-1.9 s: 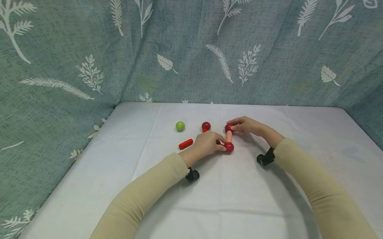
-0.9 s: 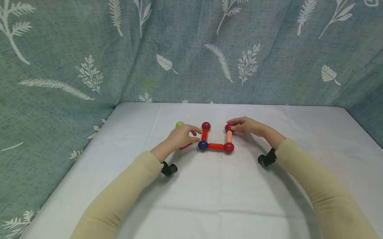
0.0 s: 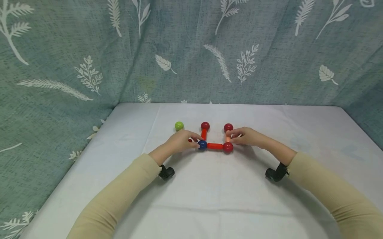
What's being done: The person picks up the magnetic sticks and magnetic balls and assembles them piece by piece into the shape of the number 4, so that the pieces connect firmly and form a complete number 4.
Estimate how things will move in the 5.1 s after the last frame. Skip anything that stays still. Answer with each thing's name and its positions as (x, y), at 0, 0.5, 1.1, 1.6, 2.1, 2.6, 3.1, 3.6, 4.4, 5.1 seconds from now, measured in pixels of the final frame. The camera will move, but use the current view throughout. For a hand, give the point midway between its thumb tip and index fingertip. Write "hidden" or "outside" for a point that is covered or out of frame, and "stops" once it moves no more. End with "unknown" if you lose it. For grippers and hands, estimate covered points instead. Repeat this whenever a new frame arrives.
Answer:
red magnetic stick: (190, 141) (190, 141) (187, 147) (188, 156) (202, 165) (217, 163) (225, 161) (227, 160) stops
left hand: (194, 144) (189, 138) (182, 146) (183, 155) (198, 163) (212, 160) (219, 158) stops

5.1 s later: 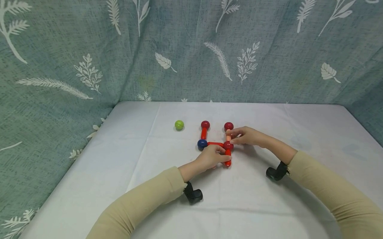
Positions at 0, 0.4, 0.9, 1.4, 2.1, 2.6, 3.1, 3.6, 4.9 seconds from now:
green magnetic ball: (179, 125) (179, 125) (179, 125) (179, 125) (179, 125) (180, 125) (178, 126) (183, 135) (222, 172)
left hand: (221, 156) (221, 156) (221, 156) (220, 155) (177, 117) (176, 123) (174, 125) (179, 134) (218, 172)

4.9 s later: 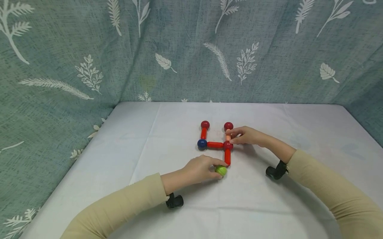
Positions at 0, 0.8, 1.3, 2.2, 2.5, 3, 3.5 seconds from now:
green magnetic ball: (221, 171) (224, 170) (226, 170) (227, 171) (226, 171) (229, 170) (230, 169)
left hand: (217, 172) (218, 171) (220, 171) (197, 139) (196, 143) stops

